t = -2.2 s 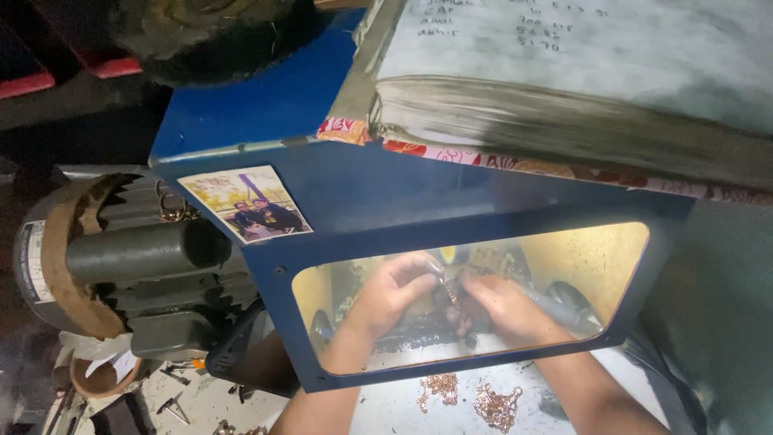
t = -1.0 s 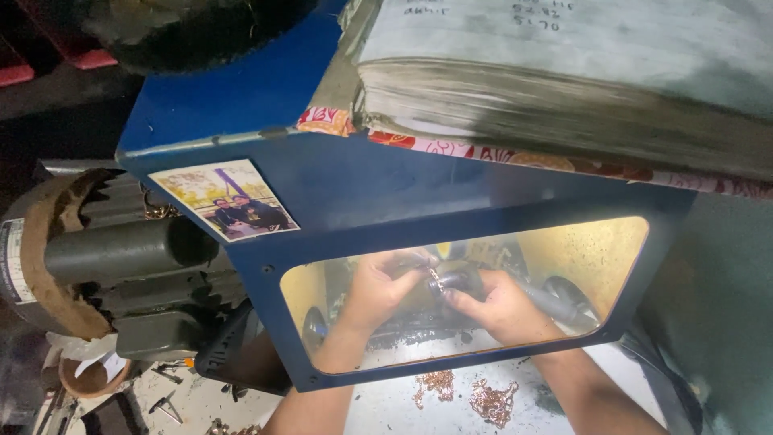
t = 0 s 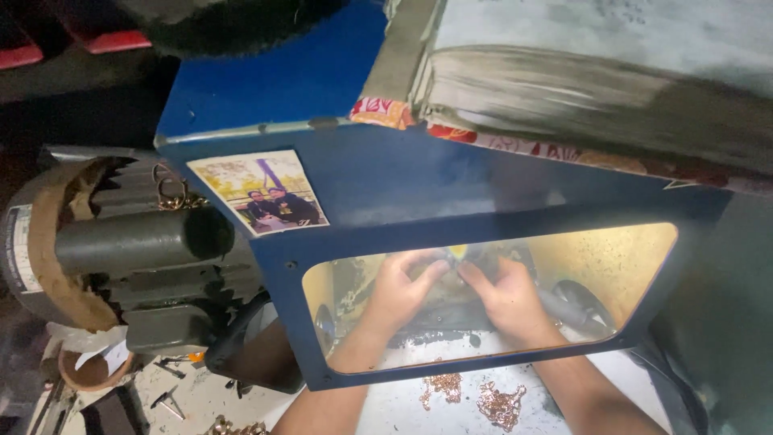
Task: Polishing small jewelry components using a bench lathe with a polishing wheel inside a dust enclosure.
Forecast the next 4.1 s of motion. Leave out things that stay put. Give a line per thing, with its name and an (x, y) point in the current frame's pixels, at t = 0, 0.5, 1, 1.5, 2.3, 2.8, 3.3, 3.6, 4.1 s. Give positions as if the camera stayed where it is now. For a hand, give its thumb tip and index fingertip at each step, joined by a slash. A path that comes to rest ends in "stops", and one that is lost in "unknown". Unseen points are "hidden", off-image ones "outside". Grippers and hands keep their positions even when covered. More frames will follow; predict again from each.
left hand: (451, 264)/(447, 252) (452, 265)/(450, 252) (453, 265)/(449, 251) (452, 262)/(449, 250) (450, 260)/(447, 248) (450, 254)/(446, 243) (449, 256)/(445, 246) (448, 256)/(442, 247) (458, 291)/(456, 265)
right hand: (460, 261)/(454, 270) (462, 266)/(458, 268) (464, 264)/(459, 269) (460, 267)/(454, 270) (457, 266)/(452, 259) (460, 264)/(455, 261) (462, 263)/(458, 256) (462, 263)/(456, 261) (458, 288)/(453, 283)

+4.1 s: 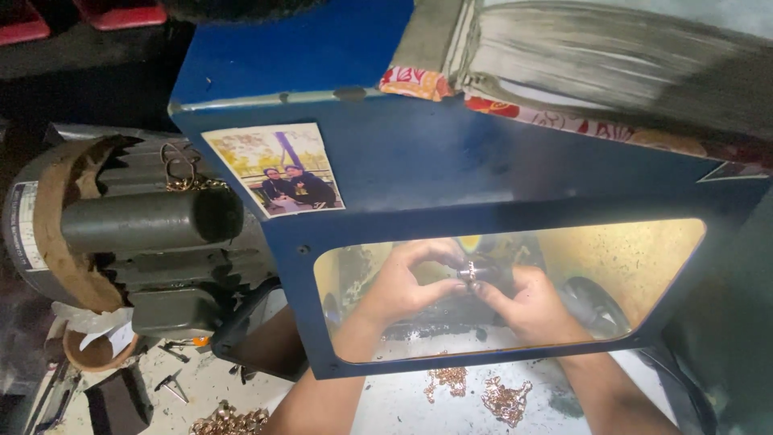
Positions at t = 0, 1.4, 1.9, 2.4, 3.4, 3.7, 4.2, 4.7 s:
left hand: (469, 285)/(467, 258) (463, 272)/(462, 266) (464, 271)/(464, 270) (470, 250)/(464, 246) (468, 284)/(478, 264) (462, 278)/(474, 269) (454, 267)/(471, 269) (470, 254)/(463, 244)
right hand: (467, 282)/(463, 277) (451, 283)/(462, 275) (456, 276)/(456, 273) (461, 276)/(458, 276) (459, 287)/(461, 290) (461, 284)/(458, 286) (463, 289)/(463, 301) (471, 264)/(473, 291)

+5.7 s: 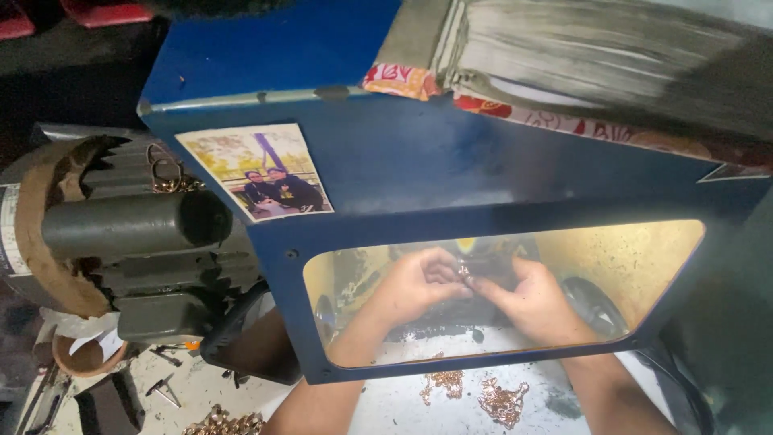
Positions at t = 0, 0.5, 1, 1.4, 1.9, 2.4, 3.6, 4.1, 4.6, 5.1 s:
left hand: (468, 293)/(461, 266) (458, 271)/(454, 264) (454, 269)/(451, 263) (461, 274)/(452, 241) (471, 282)/(473, 271) (461, 278)/(470, 273) (464, 250)/(448, 229) (459, 242)/(442, 220) (461, 277)/(471, 264) (457, 281)/(466, 266)
right hand: (469, 277)/(468, 267) (479, 275)/(475, 251) (483, 275)/(484, 244) (476, 272)/(479, 239) (472, 275)/(478, 251) (455, 280)/(470, 270) (474, 255)/(470, 283) (467, 254)/(464, 278) (463, 279)/(458, 292) (469, 283)/(462, 286)

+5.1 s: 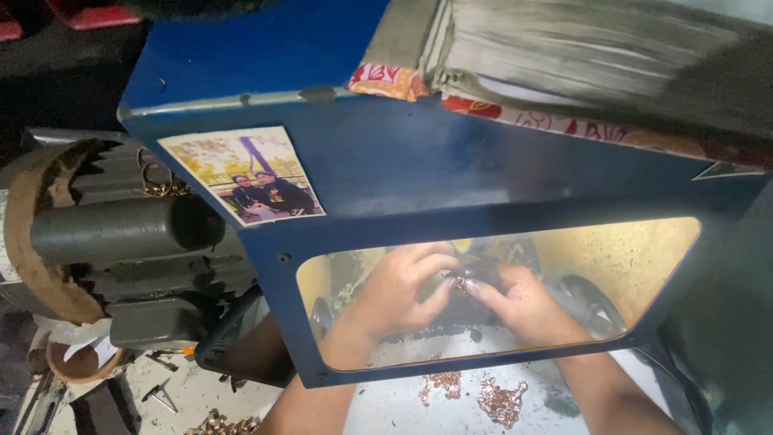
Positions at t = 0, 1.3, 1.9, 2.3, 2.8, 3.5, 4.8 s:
small rose-gold chain: (460, 284) (453, 276) (459, 273) (460, 270) (460, 268) (468, 315) hidden
left hand: (454, 283)/(462, 268) (452, 283)/(448, 276) (451, 261)/(457, 252) (459, 256)/(441, 225) (461, 257)/(446, 233) (458, 295)/(456, 264) (465, 287)/(465, 278)
right hand: (466, 284)/(459, 287) (454, 285)/(465, 296) (451, 268)/(451, 285) (457, 256)/(451, 266) (462, 256)/(458, 274) (490, 314)/(483, 305) (526, 407)/(524, 375)

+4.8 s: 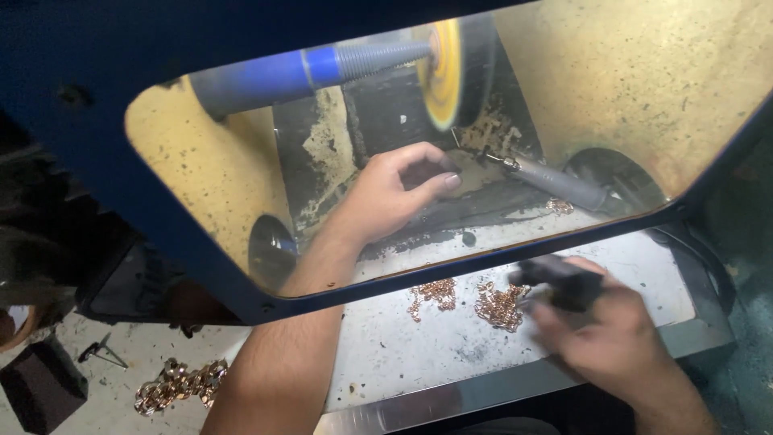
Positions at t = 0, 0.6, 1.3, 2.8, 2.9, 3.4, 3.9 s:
small rose-gold chain: hidden hidden (465, 243) (442, 146) (445, 154) (441, 150) (432, 150)
left hand: (454, 177)/(454, 169) (449, 173)/(449, 167) (445, 197)/(458, 188) (435, 138)/(416, 119) (443, 146)/(427, 115) (432, 138)/(428, 121) (429, 132)/(424, 123)
right hand: (534, 308)/(530, 273) (460, 263)/(447, 223) (477, 240)/(476, 184) (456, 149)/(465, 134) (430, 162)/(451, 137) (442, 143)/(448, 124) (437, 159)/(433, 156)

